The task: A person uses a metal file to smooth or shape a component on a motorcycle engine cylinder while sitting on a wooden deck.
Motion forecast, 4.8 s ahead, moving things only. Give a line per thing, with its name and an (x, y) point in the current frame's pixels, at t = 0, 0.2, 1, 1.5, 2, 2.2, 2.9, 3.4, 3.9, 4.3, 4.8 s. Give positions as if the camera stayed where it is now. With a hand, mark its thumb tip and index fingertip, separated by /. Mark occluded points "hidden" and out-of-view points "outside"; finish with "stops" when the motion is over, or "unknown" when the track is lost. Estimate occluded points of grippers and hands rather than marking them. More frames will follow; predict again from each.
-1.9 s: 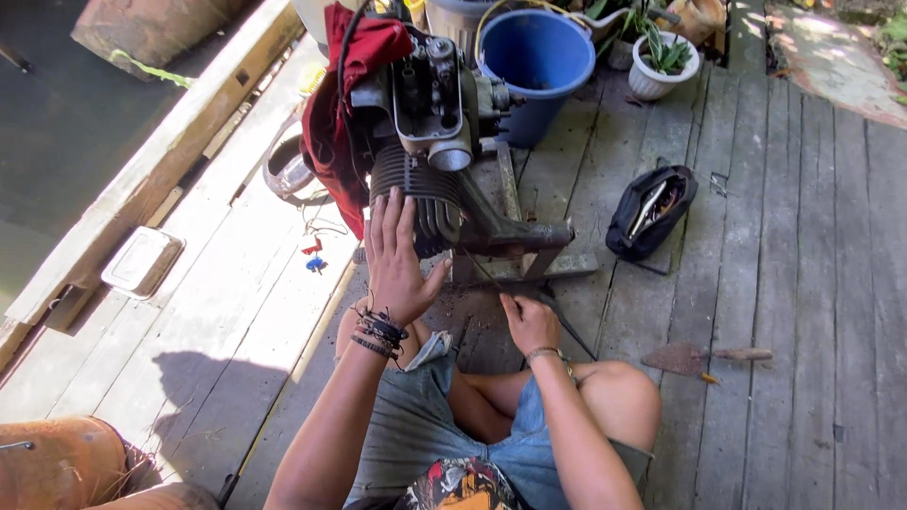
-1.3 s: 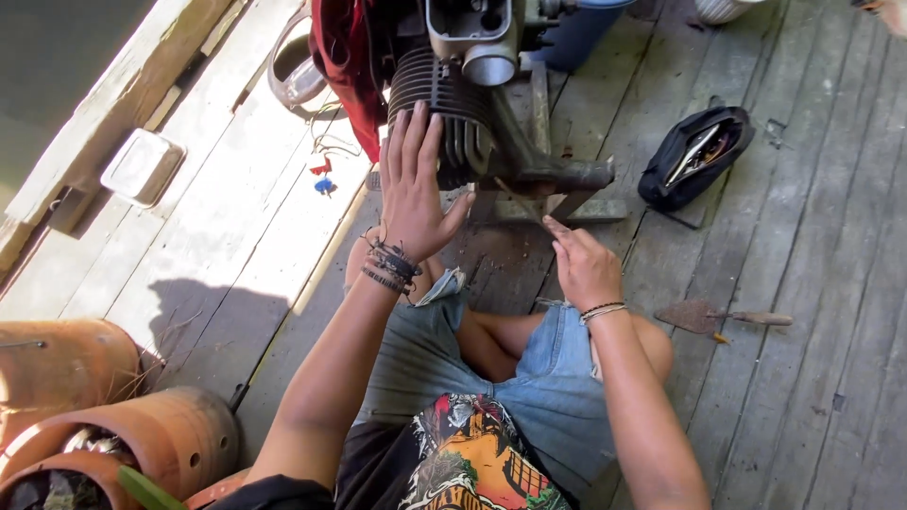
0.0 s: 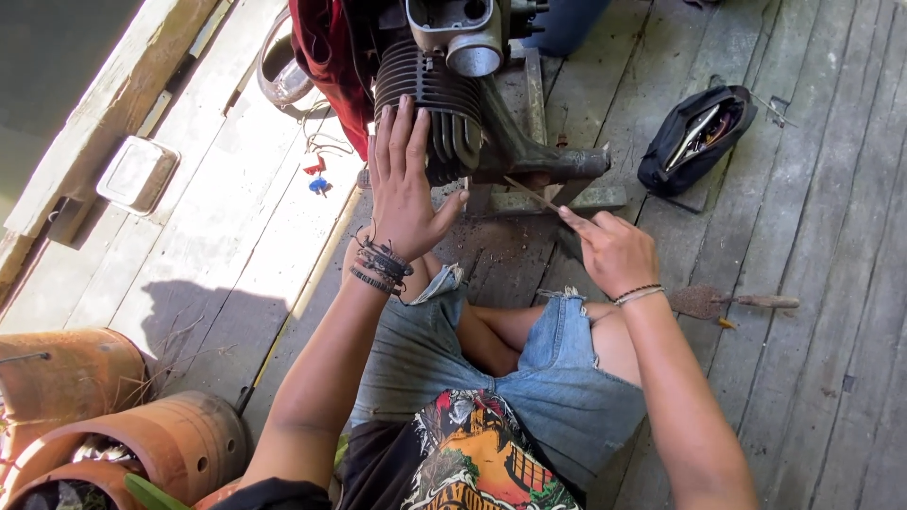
thin metal file: (546, 203) (529, 199) (524, 199) (531, 199) (530, 196) (528, 195) (524, 196) (549, 204) (539, 205) (534, 203) (528, 202)
right hand: (588, 231)/(557, 210) (566, 223)/(538, 202) (560, 229)/(538, 210) (567, 227)/(542, 210) (565, 224)/(544, 207) (563, 222)/(542, 205) (558, 222)/(533, 201) (585, 229)/(558, 210) (574, 231)/(547, 210) (567, 229)/(546, 211) (562, 229)/(547, 216)

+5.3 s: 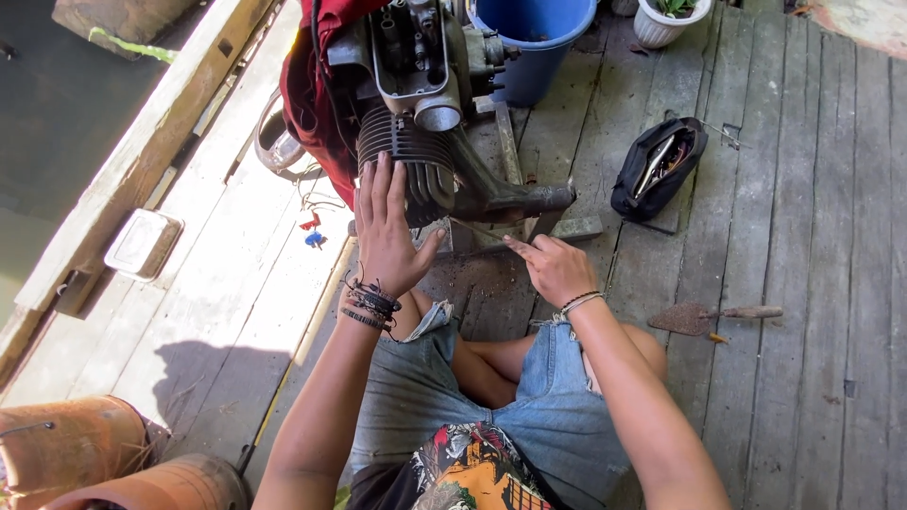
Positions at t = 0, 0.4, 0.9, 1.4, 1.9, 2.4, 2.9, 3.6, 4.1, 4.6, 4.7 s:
thin metal file: (495, 237) (499, 230) (498, 233) (509, 230) (522, 236) (531, 231) (517, 244) stops
right hand: (527, 258)/(513, 248) (534, 254)/(508, 237) (533, 257)/(509, 239) (544, 250)/(517, 234) (561, 257)/(532, 241) (565, 251)/(537, 231) (553, 262)/(525, 243) (541, 270)/(522, 250) stops

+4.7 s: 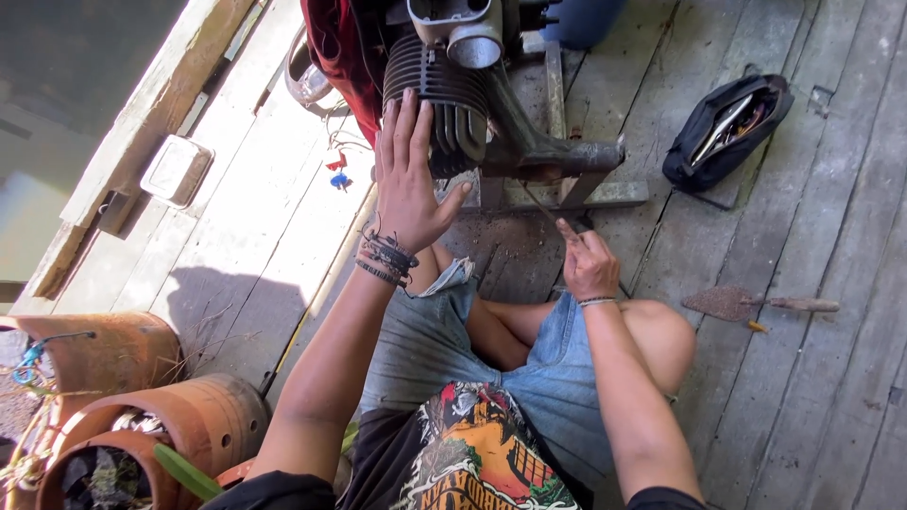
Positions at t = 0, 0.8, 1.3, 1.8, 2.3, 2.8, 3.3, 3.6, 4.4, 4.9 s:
left hand: (472, 183)/(430, 103) (477, 176)/(434, 106) (478, 176)/(434, 103) (473, 179)/(431, 105) (472, 177)/(428, 105) (472, 182)/(428, 108) (474, 180)/(431, 108) (474, 181)/(433, 108) (477, 182)/(433, 108) (480, 228)/(448, 182)
right hand: (572, 244)/(554, 221) (573, 236)/(564, 213) (564, 237)/(554, 213) (570, 240)/(556, 213) (556, 236)/(543, 211) (554, 232)/(542, 211) (560, 236)/(550, 216) (552, 232)/(544, 212) (557, 243)/(552, 227) (558, 244)/(552, 230)

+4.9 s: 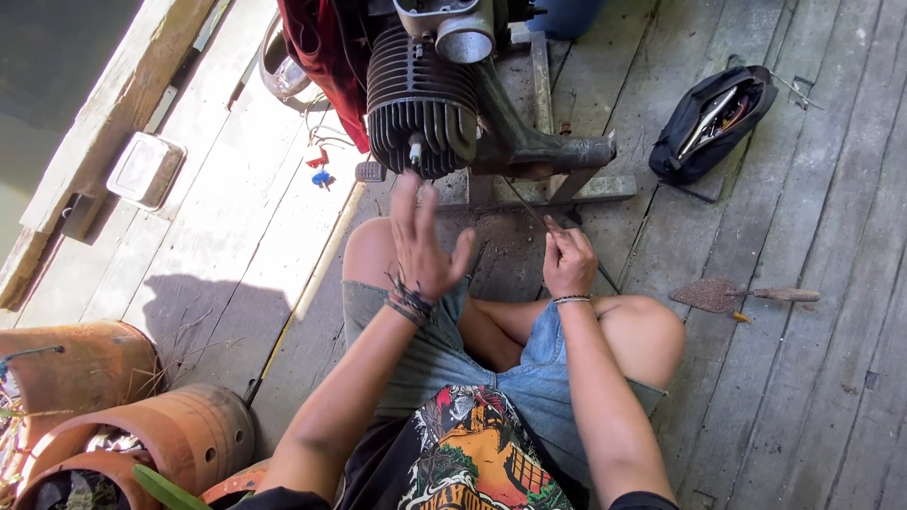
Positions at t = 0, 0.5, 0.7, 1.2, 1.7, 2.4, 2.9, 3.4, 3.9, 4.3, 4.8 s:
thin metal file: (536, 214) (527, 218) (521, 217) (524, 219) (525, 220) (531, 217) (525, 217) (535, 216) (547, 223) (536, 217) (509, 208)
left hand: (470, 225)/(434, 180) (476, 213)/(468, 174) (476, 213)/(477, 175) (482, 221)/(480, 179) (478, 214)/(474, 175) stops
right hand: (551, 234)/(544, 220) (538, 234)/(534, 228) (535, 234)/(529, 225) (537, 236)/(532, 229) (538, 236)/(534, 233) (543, 235)/(539, 230) (540, 233)/(533, 223) (547, 233)/(541, 223) (555, 241)/(552, 226) (544, 237)/(540, 222) (520, 232)/(513, 213)

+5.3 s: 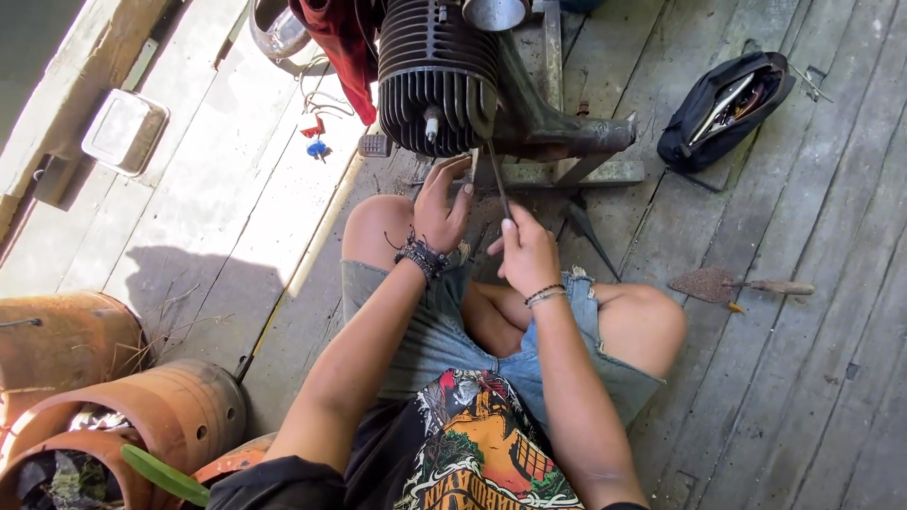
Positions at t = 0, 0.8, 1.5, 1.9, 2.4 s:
thin metal file: (503, 195) (529, 149) (532, 138) (537, 142) (521, 136)
left hand: (467, 182)/(469, 157) (480, 190)/(477, 164) stops
right hand: (510, 224)/(505, 206) (562, 186)/(535, 155) (569, 166)/(547, 150) (570, 155)/(555, 148) (547, 160)/(529, 149)

